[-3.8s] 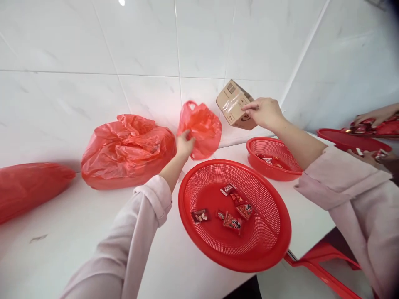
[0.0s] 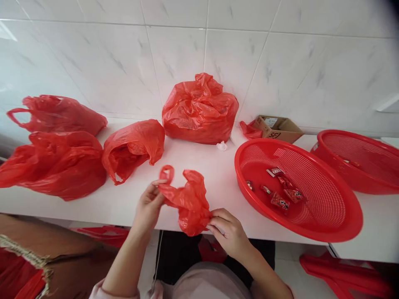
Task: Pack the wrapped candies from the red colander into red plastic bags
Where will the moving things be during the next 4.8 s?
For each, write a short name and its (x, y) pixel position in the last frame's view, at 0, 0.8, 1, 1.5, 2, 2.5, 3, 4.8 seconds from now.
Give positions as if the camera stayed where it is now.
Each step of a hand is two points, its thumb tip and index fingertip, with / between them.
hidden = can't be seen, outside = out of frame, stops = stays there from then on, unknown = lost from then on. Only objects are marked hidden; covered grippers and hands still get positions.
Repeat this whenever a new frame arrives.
red plastic bag: (190, 202) (167, 187) (181, 131) (168, 152) (192, 184) (184, 184) (198, 180) (189, 188)
dark red wrapped candy: (250, 185) (250, 185) (250, 185) (250, 185) (250, 185) (250, 185) (247, 182) (207, 182)
left hand: (163, 188)/(162, 180) (128, 194)/(128, 197) (115, 184)/(109, 190) (139, 195)/(138, 190) (147, 213)/(150, 214) (193, 206)/(194, 187) (205, 206)/(207, 188) (157, 188)/(166, 168)
right hand: (212, 224)/(205, 228) (217, 195)/(216, 189) (226, 169)/(232, 163) (224, 182)/(231, 183) (230, 192)/(221, 181) (239, 151)/(235, 148) (246, 188)/(240, 183) (200, 198)/(204, 195)

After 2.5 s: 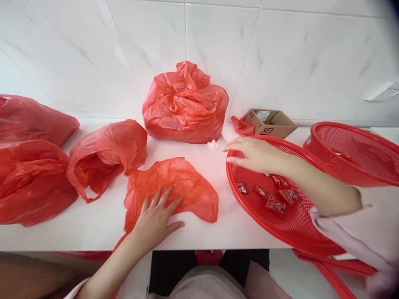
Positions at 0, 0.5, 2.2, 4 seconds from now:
red plastic bag: (171, 193) (186, 189) (167, 214) (190, 207)
dark red wrapped candy: (242, 188) (241, 186) (191, 197) hidden
left hand: (182, 217)/(183, 195) (194, 220)/(196, 197) (112, 232)/(135, 191) (150, 191)/(159, 159)
right hand: (230, 154)/(225, 149) (239, 192)/(233, 187) (185, 218)/(192, 212) (280, 184)/(273, 180)

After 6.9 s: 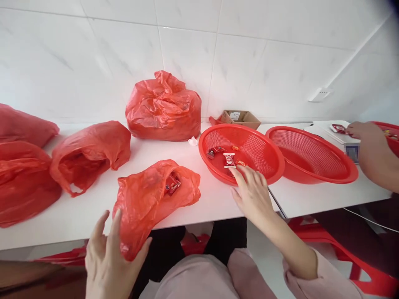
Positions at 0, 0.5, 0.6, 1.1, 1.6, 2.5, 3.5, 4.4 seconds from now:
red plastic bag: (153, 198) (145, 196) (124, 190) (140, 225) (144, 190) (162, 200) (172, 215) (169, 200)
right hand: (234, 185)/(230, 169) (194, 174)/(196, 177) (188, 156)/(192, 159) (125, 140)/(120, 125) (157, 153)/(170, 154) (190, 162)/(194, 169) (163, 165)/(165, 167) (182, 192)/(174, 180)

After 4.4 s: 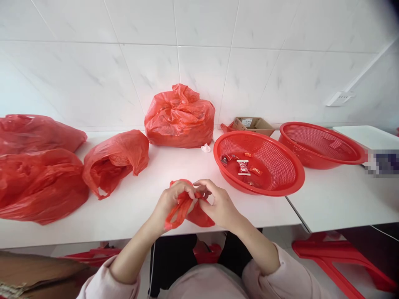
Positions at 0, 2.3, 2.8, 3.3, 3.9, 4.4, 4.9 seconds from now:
red plastic bag: hidden hidden hidden (124, 154) (192, 198) (201, 213) (194, 200)
left hand: (197, 202)/(194, 200) (115, 179)/(110, 174) (109, 154)/(103, 162) (113, 138)/(112, 150) (143, 186)/(142, 190) (177, 207)/(182, 202) (161, 189)/(158, 188)
right hand: (201, 199)/(194, 187) (197, 222)/(193, 227) (196, 223)/(193, 227) (194, 209)/(191, 201) (247, 197)/(242, 194) (251, 204)/(244, 197) unknown

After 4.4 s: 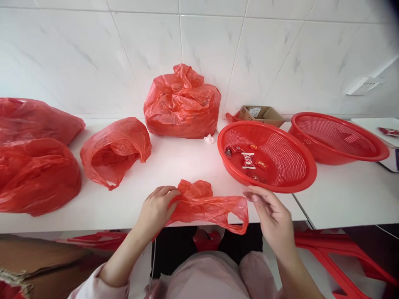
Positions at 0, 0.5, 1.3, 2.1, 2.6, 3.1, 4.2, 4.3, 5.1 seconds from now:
red plastic bag: (203, 208) (195, 194) (195, 192) (204, 206) (211, 213) (207, 211) (204, 200) stops
red candy packet with white edges: (248, 160) (248, 160) (248, 160) (250, 156) (198, 190) stops
small dark wrapped candy: (229, 152) (229, 152) (229, 152) (229, 152) (231, 152) (233, 151) (197, 217) stops
dark red patterned candy: (256, 178) (256, 178) (256, 178) (256, 178) (256, 178) (256, 178) (255, 174) (254, 164) (190, 210)
small red and gold candy: (261, 164) (261, 164) (261, 164) (261, 164) (261, 164) (261, 164) (261, 164) (261, 162) (257, 153)
left hand: (178, 200)/(183, 194) (160, 182)/(157, 180) (162, 190)/(162, 187) (170, 211)/(169, 181) (181, 199)/(179, 174) (175, 200)/(173, 174) (180, 196)/(170, 172) stops

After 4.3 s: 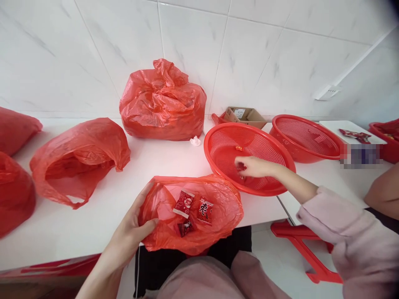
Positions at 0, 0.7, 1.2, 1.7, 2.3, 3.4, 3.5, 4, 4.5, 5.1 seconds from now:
red plastic bag: (192, 213) (190, 216) (188, 216) (187, 219) (190, 220) (169, 251) (170, 249) (173, 224) (174, 218) (177, 226)
dark red patterned candy: (241, 168) (176, 224) (176, 224) (176, 224) (176, 224) hidden hidden hidden hidden hidden
small red and gold candy: (247, 164) (243, 156) (235, 149) (181, 210) (181, 210) hidden hidden hidden hidden hidden
small red and gold candy: (239, 148) (239, 148) (234, 147) (173, 209) (173, 209) hidden hidden hidden hidden hidden
left hand: (163, 213)/(152, 182) (161, 213)/(149, 184) (154, 216)/(143, 186) (154, 228)/(157, 196) (128, 227)/(136, 222) unknown
right hand: (236, 175)/(238, 172) (243, 163)/(243, 160) (236, 154)/(235, 150) (202, 199)/(197, 191) (231, 191)/(219, 191) (231, 139)/(223, 130) (216, 146)/(210, 141) (177, 173)/(178, 166) (182, 170)/(174, 171) (199, 185)/(194, 190)

